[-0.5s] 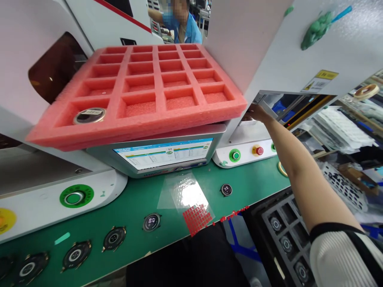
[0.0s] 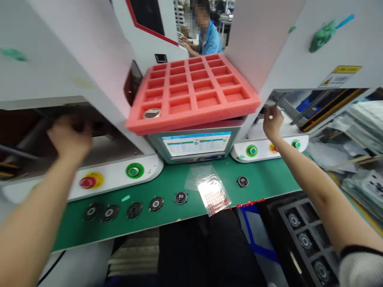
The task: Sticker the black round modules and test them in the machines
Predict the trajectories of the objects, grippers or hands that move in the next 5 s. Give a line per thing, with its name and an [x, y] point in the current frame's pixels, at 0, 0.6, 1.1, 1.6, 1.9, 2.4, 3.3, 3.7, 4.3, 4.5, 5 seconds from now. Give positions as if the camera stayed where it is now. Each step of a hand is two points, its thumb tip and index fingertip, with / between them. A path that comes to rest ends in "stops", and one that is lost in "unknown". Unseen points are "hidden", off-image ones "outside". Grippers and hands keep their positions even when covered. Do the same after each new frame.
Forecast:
black round module: [181, 197] [181, 200] [192, 238] outside outside outside outside hidden outside outside outside
left hand: [99, 131]/[102, 125] [181, 205]/[186, 196] [192, 248]/[197, 232] outside outside outside outside outside outside outside outside/[200, 279]
right hand: [251, 120]/[253, 117] [197, 165]/[200, 161] [207, 248]/[208, 241] outside outside unknown

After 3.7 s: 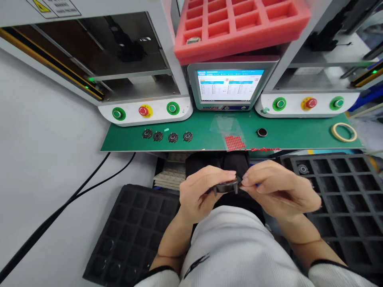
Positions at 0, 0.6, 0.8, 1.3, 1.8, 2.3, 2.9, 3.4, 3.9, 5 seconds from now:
black round module: [227, 187] [201, 155] [206, 158] [219, 156] [269, 175] [323, 222] [322, 225] stops
black round module: [262, 132] [262, 132] [262, 132] [262, 132] [262, 132] [262, 132] [262, 133] [253, 131] [239, 157] [246, 175]
small red sticker: hidden [211, 200] [208, 203] [212, 195] [236, 195] [226, 187] [206, 196] [217, 174] [216, 179] [218, 206]
left hand: [227, 187]/[236, 176] [201, 158]/[200, 148] [208, 161]/[209, 150] [224, 156]/[222, 151] [256, 176]/[250, 170] [246, 171]/[242, 169] [226, 172]/[224, 172] [238, 158]/[237, 160] [240, 155]/[238, 152] [244, 179]/[249, 171]
right hand: [240, 188]/[254, 195] [212, 207]/[229, 202] [205, 210]/[222, 194] [227, 186]/[230, 174] [279, 176]/[273, 167] [324, 220]/[322, 221] [260, 135]/[268, 130] [252, 133]/[257, 128] [248, 164]/[251, 148] [254, 178]/[272, 175]

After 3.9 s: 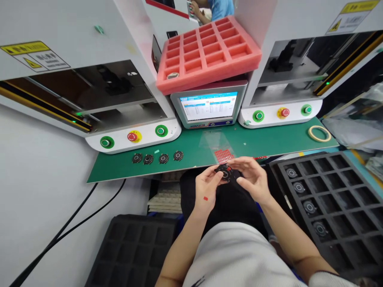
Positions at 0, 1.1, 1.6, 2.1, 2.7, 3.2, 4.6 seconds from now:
black round module: [224, 173] [229, 191] [229, 190] [186, 173] [188, 175] [224, 189] [336, 259]
small red sticker: [205, 199] [205, 228] [197, 218] [191, 210] [196, 214] [201, 218] [205, 210]
small red sticker: hidden [235, 187] [238, 191] [228, 197] [199, 223] [196, 226] [201, 218]
left hand: [225, 171]/[224, 167] [229, 195]/[231, 188] [226, 194]/[228, 186] [193, 177]/[192, 170] [193, 178]/[191, 170] [223, 188]/[218, 185] [198, 197]/[204, 206]
right hand: [232, 179]/[234, 163] [238, 192]/[249, 189] [239, 195]/[245, 204] [226, 202]/[240, 211] [195, 230]/[209, 206] [223, 197]/[221, 181] [215, 213]/[213, 210]

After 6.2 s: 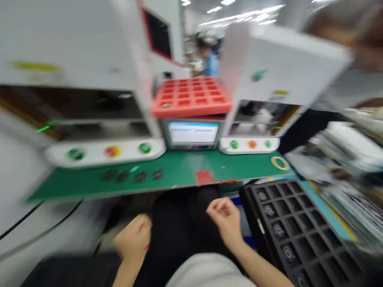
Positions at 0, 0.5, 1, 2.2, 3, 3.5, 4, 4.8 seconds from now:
black round module: hidden hidden hidden hidden outside outside outside [189, 247]
black foam tray: [75, 273] outside outside outside outside stops
small red sticker: hidden [205, 220] [213, 226] [212, 228] [186, 235] [184, 227] [196, 231] [194, 252]
left hand: [155, 207]/[154, 209] outside outside outside outside unknown
right hand: [210, 208]/[220, 213] [205, 215]/[213, 213] [212, 220]/[219, 220] [211, 223]/[218, 223] [186, 233]/[191, 226] [183, 220]/[186, 223] [196, 227]/[204, 225] [198, 250]/[211, 250]

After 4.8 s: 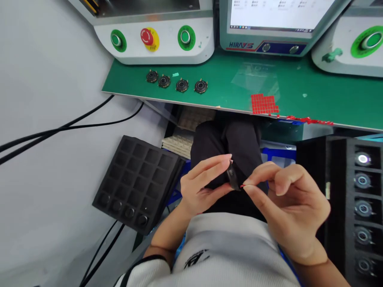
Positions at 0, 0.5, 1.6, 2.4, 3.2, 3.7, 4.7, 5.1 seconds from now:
black round module: [233, 175] [234, 174] [222, 164] [231, 173] [247, 176] [246, 174] [242, 193] [241, 192]
small red sticker: [242, 187] [240, 181] [222, 160] [232, 169] hidden hidden hidden hidden
small red sticker: hidden hidden [198, 198] [207, 211] hidden hidden [196, 205] [214, 148]
left hand: [235, 188]/[229, 163] [237, 185]/[233, 162] [225, 159]/[230, 165] [234, 174]/[243, 173] [249, 182]/[254, 171] [250, 179]/[258, 168] [242, 175]/[249, 190] [241, 176]/[249, 192]
right hand: [248, 186]/[278, 200] [244, 183]/[273, 195] [253, 165]/[261, 170] [244, 172]/[238, 162] [247, 174]/[241, 168] [249, 174]/[240, 164] [234, 215]/[261, 180] [235, 215]/[253, 189]

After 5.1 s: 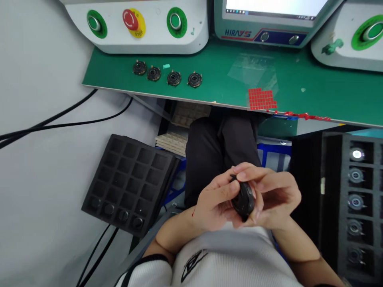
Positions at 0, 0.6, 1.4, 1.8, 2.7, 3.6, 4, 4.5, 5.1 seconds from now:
black round module: [242, 199] [229, 90] stops
black round module: [94, 203] [94, 203] [94, 203] [94, 203] [94, 203] [90, 203] [92, 203] [132, 181] [188, 191]
small red sticker: [211, 149] [221, 112] [235, 161] [233, 164] [227, 196] hidden hidden [216, 165] [201, 195]
left hand: [242, 182]/[250, 197] [231, 86]/[228, 84] [226, 131]/[235, 144] [223, 136]/[233, 148] [202, 143]/[215, 153] [99, 200]/[94, 199] [96, 194]/[93, 194] [134, 185]/[131, 171] [207, 200]/[196, 169]
right hand: [237, 227]/[256, 196] [268, 142]/[272, 135] [234, 165]/[245, 168] [233, 167]/[245, 183] [233, 197]/[253, 220] [235, 152]/[245, 151] [234, 153]/[244, 151] [216, 165]/[228, 165] [207, 196]/[224, 202]

